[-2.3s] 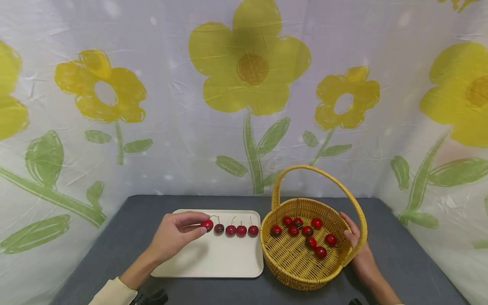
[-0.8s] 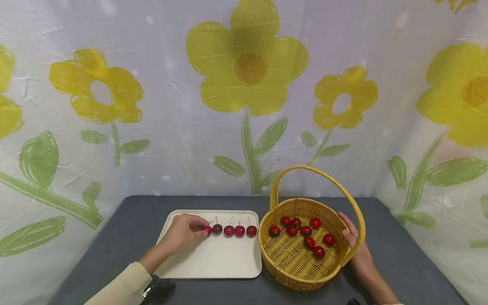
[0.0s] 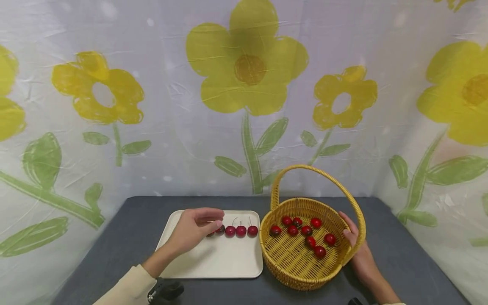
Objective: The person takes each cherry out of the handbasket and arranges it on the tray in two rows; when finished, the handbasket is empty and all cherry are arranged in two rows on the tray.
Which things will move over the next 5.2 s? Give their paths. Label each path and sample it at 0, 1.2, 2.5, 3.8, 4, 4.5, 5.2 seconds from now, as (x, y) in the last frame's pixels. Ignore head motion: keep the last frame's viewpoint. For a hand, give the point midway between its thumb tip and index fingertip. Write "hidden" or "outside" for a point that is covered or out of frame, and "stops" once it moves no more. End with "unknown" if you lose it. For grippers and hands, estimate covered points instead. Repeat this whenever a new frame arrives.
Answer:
red cherry: (319, 252) (319, 252) (321, 254) (272, 237) (239, 234) (189, 231) (192, 230)
left hand: (219, 218) (318, 256) (311, 259) (269, 234) (236, 233) (187, 230) (189, 228)

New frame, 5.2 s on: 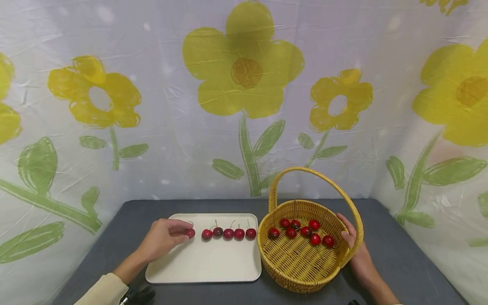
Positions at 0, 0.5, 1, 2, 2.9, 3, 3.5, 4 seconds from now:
red cherry: (291, 233) (291, 233) (291, 233) (291, 233) (291, 233) (291, 233) (293, 234) (302, 245)
left hand: (187, 231) (192, 232) (193, 232) (211, 219) (292, 227) (293, 227) (289, 232) (295, 245)

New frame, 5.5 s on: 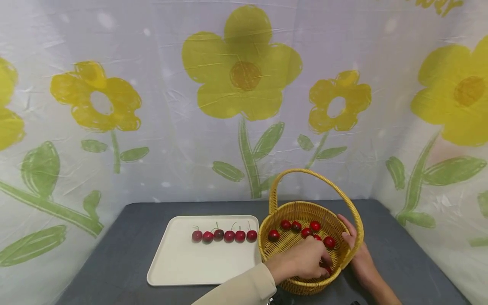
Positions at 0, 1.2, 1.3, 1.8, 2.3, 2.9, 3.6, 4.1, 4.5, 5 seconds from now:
red cherry: (326, 270) (293, 271) (284, 271) (220, 257) (181, 238) (184, 237) stops
left hand: (323, 270) (290, 265) (280, 265) (218, 254) (179, 237) (183, 236) (184, 234) (205, 226) (261, 231) (308, 226)

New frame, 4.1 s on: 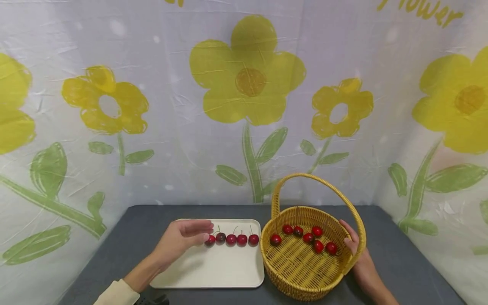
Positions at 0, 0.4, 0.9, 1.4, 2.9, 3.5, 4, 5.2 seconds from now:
red cherry: (318, 247) (318, 247) (318, 247) (318, 246) (328, 274) (329, 260) (299, 268) (254, 276)
left hand: (207, 229) (263, 235) (310, 231) (316, 244) (323, 273) (326, 258) (296, 263) (253, 275)

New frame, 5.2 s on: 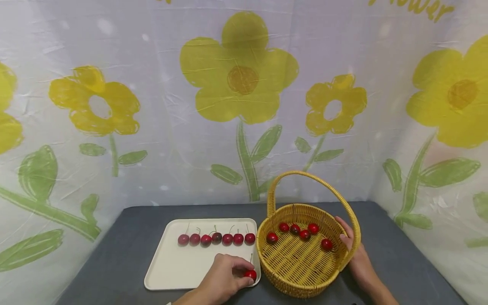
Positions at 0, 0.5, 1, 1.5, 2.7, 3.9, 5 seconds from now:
dark red cherry: (304, 235) (304, 235) (304, 235) (304, 235) hidden (283, 257) (236, 277)
left hand: (249, 275) (252, 272) (259, 242) (300, 221) (302, 241) (281, 255) (237, 275)

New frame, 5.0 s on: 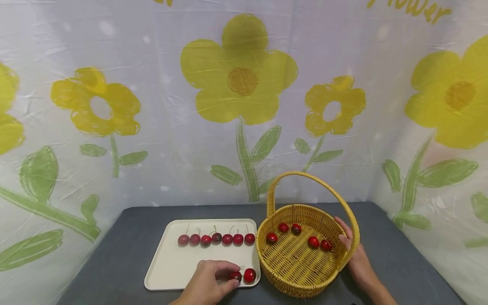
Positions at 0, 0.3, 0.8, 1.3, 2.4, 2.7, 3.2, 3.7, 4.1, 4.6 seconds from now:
red cherry: (313, 242) (313, 242) (313, 242) (313, 242) (313, 242) (313, 242) (313, 242) (320, 246) (326, 253) (328, 252)
left hand: (236, 275) (238, 272) (238, 274) (239, 274) (278, 236) (299, 232) (314, 236) (307, 240) (315, 254) (315, 256)

